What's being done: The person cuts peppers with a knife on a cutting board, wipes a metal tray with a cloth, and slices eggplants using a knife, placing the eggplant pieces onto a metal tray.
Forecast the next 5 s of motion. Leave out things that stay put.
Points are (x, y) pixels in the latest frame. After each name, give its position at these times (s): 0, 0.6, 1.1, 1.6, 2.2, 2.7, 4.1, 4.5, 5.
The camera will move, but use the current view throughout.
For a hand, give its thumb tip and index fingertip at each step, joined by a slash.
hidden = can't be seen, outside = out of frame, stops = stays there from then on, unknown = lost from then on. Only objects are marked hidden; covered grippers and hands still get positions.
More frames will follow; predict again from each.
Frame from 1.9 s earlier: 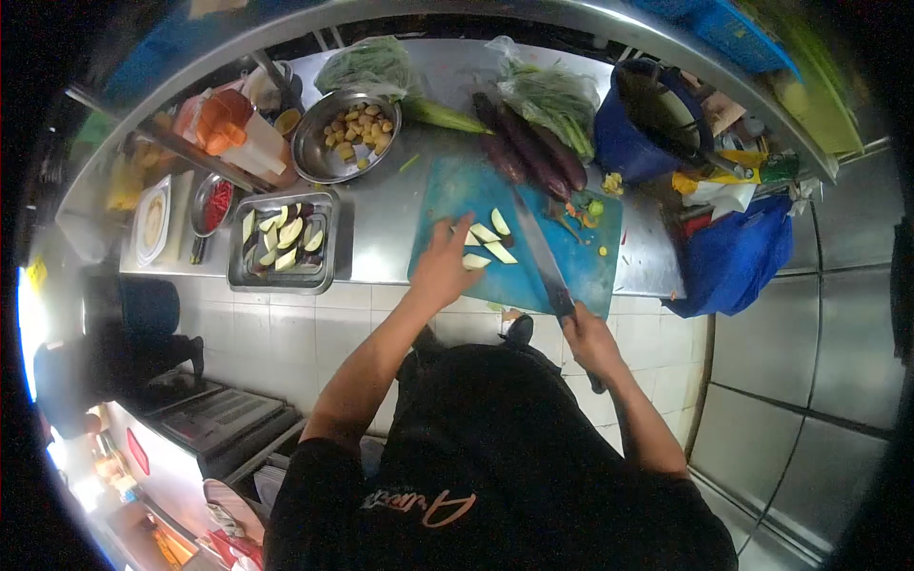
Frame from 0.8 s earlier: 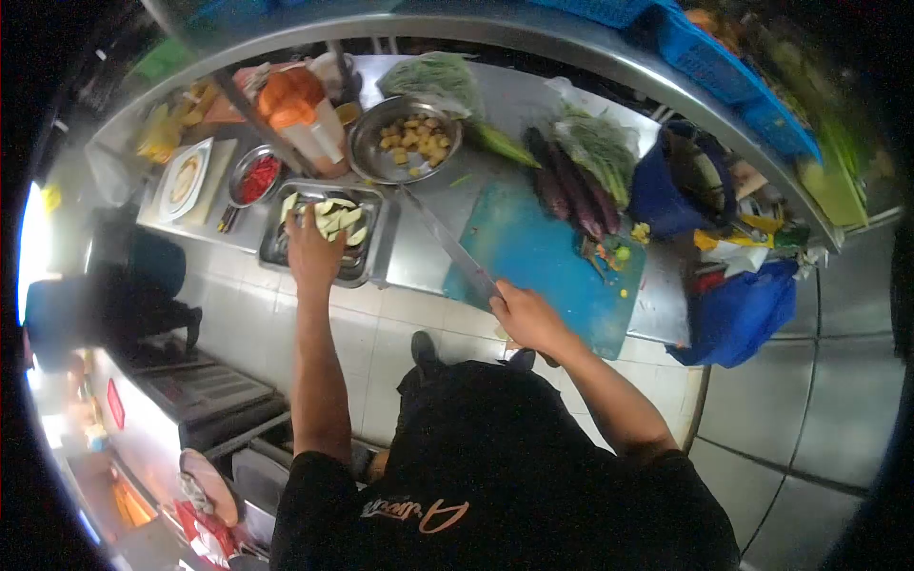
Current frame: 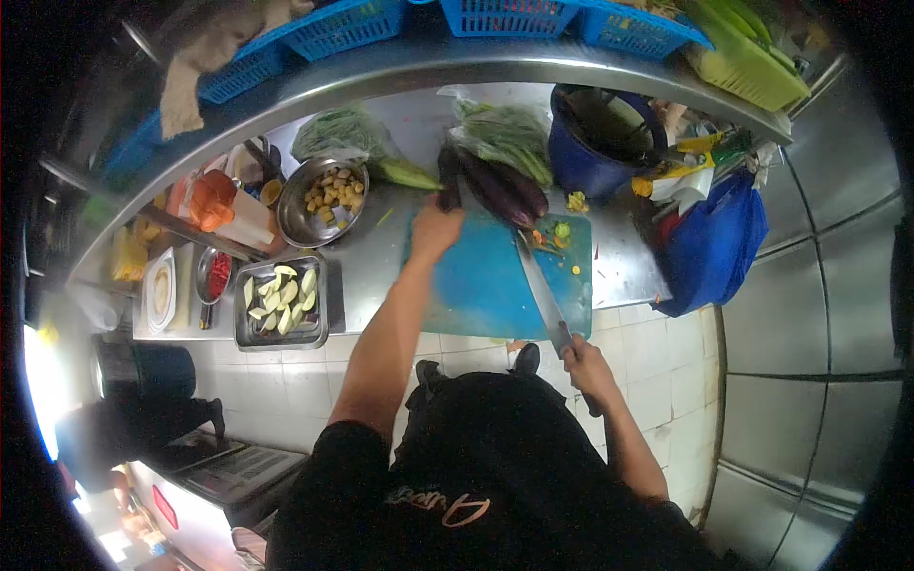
large kitchen knife: (548, 307) (525, 295) (524, 312) (516, 302) (486, 287) (505, 293) (457, 269) (493, 302) (508, 323)
long purple eggplant: (448, 183) (444, 289) (448, 287) (480, 285) (455, 291) stops
left hand: (462, 207)/(438, 194) (406, 315)/(412, 284) (416, 309)/(421, 280) (455, 298)/(455, 271) (447, 305)/(459, 285) (440, 294)/(453, 273) (451, 293)/(455, 273) (453, 293)/(454, 272) (447, 299)/(450, 280)
right hand: (566, 348)/(569, 352) (551, 344)/(557, 337) (554, 357)/(559, 345) (553, 347)/(559, 339) (509, 321)/(514, 311) (533, 334)/(542, 330) (487, 315)/(491, 306) (522, 346)/(527, 338) (541, 363)/(545, 353)

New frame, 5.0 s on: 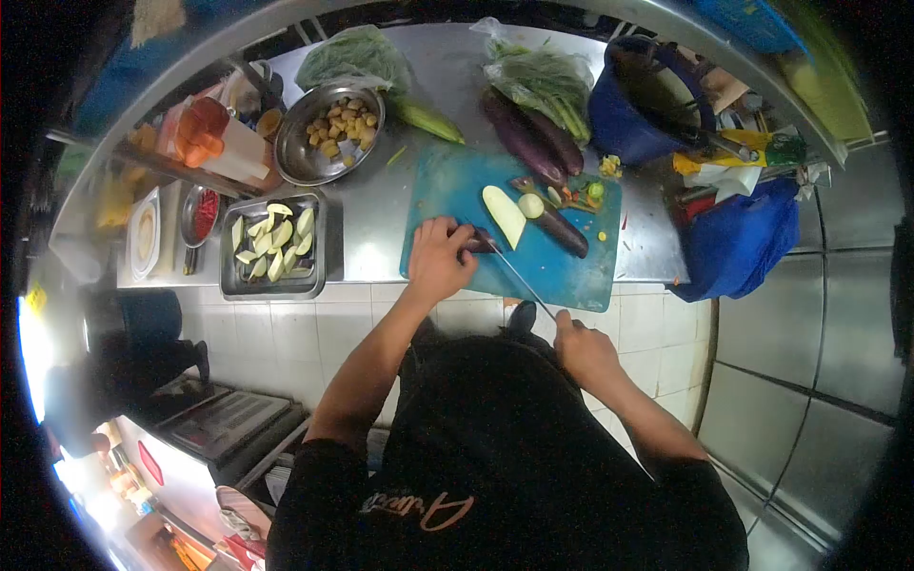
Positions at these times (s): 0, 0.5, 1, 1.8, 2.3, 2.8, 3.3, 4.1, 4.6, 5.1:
large kitchen knife: (528, 287) (504, 261) (495, 265) (469, 252) (529, 262) (461, 285) (452, 265) (532, 270) (508, 271) (504, 275)
long purple eggplant: (473, 238) (464, 241) (455, 241) (443, 241) hidden hidden hidden hidden hidden hidden
short split eggplant piece: (504, 216) (504, 216) (504, 216) (504, 216) (504, 216) (504, 216) (504, 216) (465, 234) (463, 237) (458, 245)
bunch of eggplant wedges: hidden hidden hidden (472, 227) (459, 231) (408, 215) (300, 215) hidden hidden hidden
left hand: (464, 253)/(469, 233) (458, 253)/(461, 232) (445, 255)/(447, 235) (443, 255)/(439, 237) (474, 236)/(462, 211) (424, 213)/(404, 201) (325, 213)/(301, 194) (453, 251)/(459, 225) (454, 248)/(459, 226) (459, 255)/(457, 234)
right hand: (560, 335)/(565, 324) (544, 309)/(548, 300) (537, 311)/(541, 301) (510, 289)/(514, 278) (552, 306)/(555, 300) (476, 311)/(469, 288) (484, 304)/(490, 293) (561, 321)/(566, 313) (543, 323)/(546, 311) (540, 322)/(543, 309)

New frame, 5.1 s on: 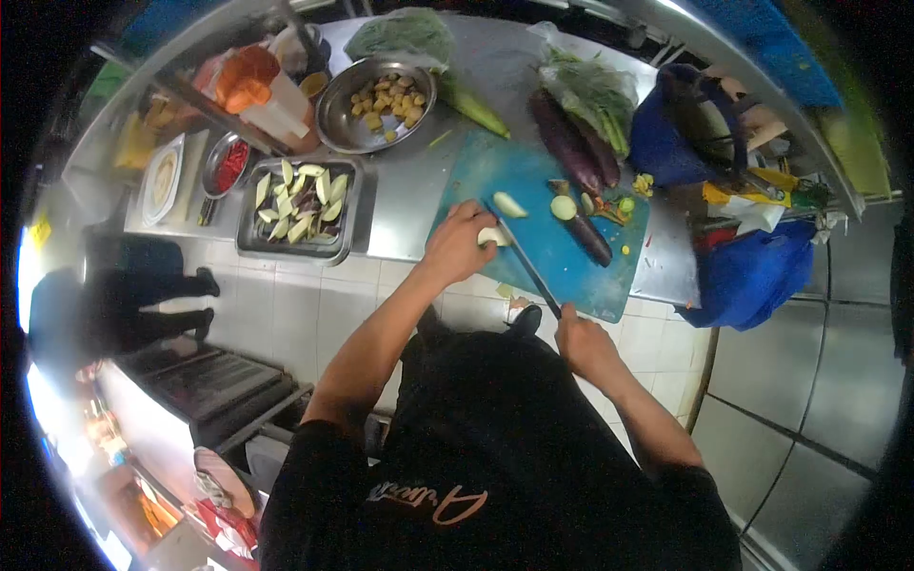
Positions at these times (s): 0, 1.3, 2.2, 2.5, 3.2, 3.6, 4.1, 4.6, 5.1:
large kitchen knife: (531, 271) (522, 272) (567, 258) (528, 275) (517, 240) (531, 277) (550, 268) (538, 267) (528, 252)
purple eggplant half: (584, 231) (584, 231) (584, 231) (584, 231) (584, 231) (589, 232) (509, 218) stops
bunch of eggplant wedges: hidden (506, 236) (516, 203) (497, 202) hidden hidden hidden hidden hidden
left hand: (491, 245)/(492, 224) (473, 245)/(477, 236) (528, 224)/(523, 194) (507, 208)/(502, 188) (399, 170)/(384, 149) (572, 234)/(590, 220) (500, 241)/(506, 213) stops
right hand: (561, 323)/(565, 311) (557, 318)/(561, 310) (579, 296)/(579, 296) (541, 305)/(532, 296) (546, 296)/(554, 275) (561, 326)/(563, 305) (573, 317)/(574, 314) (568, 327)/(577, 319) (554, 305)/(561, 299)

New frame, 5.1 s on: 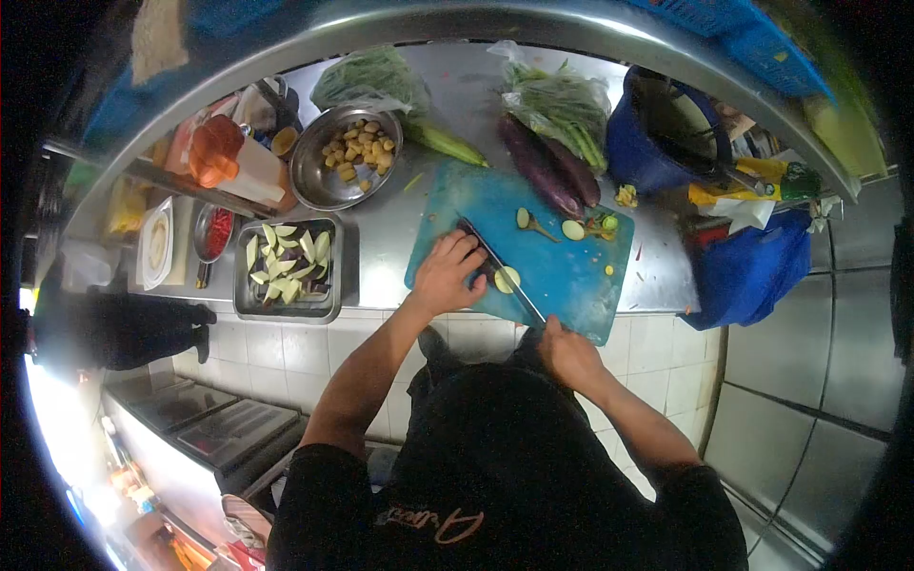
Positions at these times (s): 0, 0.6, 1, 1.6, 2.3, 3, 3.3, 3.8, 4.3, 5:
large kitchen knife: (514, 287) (535, 279) (529, 300) (508, 281) (502, 285) (487, 278) (553, 284) (501, 321) (456, 283) (511, 322)
purple eggplant half: (487, 258) (486, 261) (481, 262) (477, 262) (469, 265) (462, 268) hidden hidden hidden hidden
bunch of eggplant wedges: hidden hidden hidden hidden (494, 258) (494, 258) (494, 255) (458, 253) (276, 252) hidden
left hand: (481, 277)/(483, 254) (484, 274)/(482, 250) (485, 277)/(483, 255) (476, 277)/(477, 260) (463, 277)/(464, 261) (465, 276)/(461, 261) (511, 266)/(498, 235) (470, 252)/(455, 234) (293, 239)/(266, 231) (508, 241)/(516, 230)
right hand: (546, 337)/(552, 329) (558, 330)/(562, 321) (562, 348)/(568, 341) (539, 324)/(542, 315) (537, 333)/(538, 322) (522, 321)/(526, 313) (570, 333)/(573, 328) (515, 345)/(507, 329) (496, 334)/(498, 317) (545, 361)/(548, 352)

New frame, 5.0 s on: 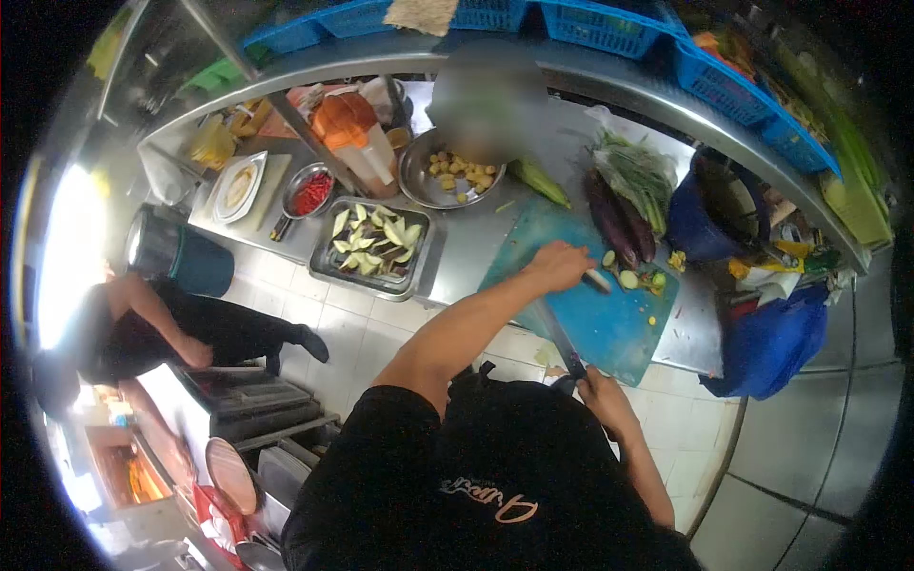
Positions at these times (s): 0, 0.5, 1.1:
large kitchen knife: (561, 344) (601, 329) (592, 340)
long split eggplant piece: (591, 277) (536, 291) (557, 304)
left hand: (574, 274)/(582, 267) (524, 301)/(532, 292) (540, 310)/(551, 294)
right hand: (584, 384)/(586, 378) (618, 377)/(620, 378) (611, 390)/(617, 382)

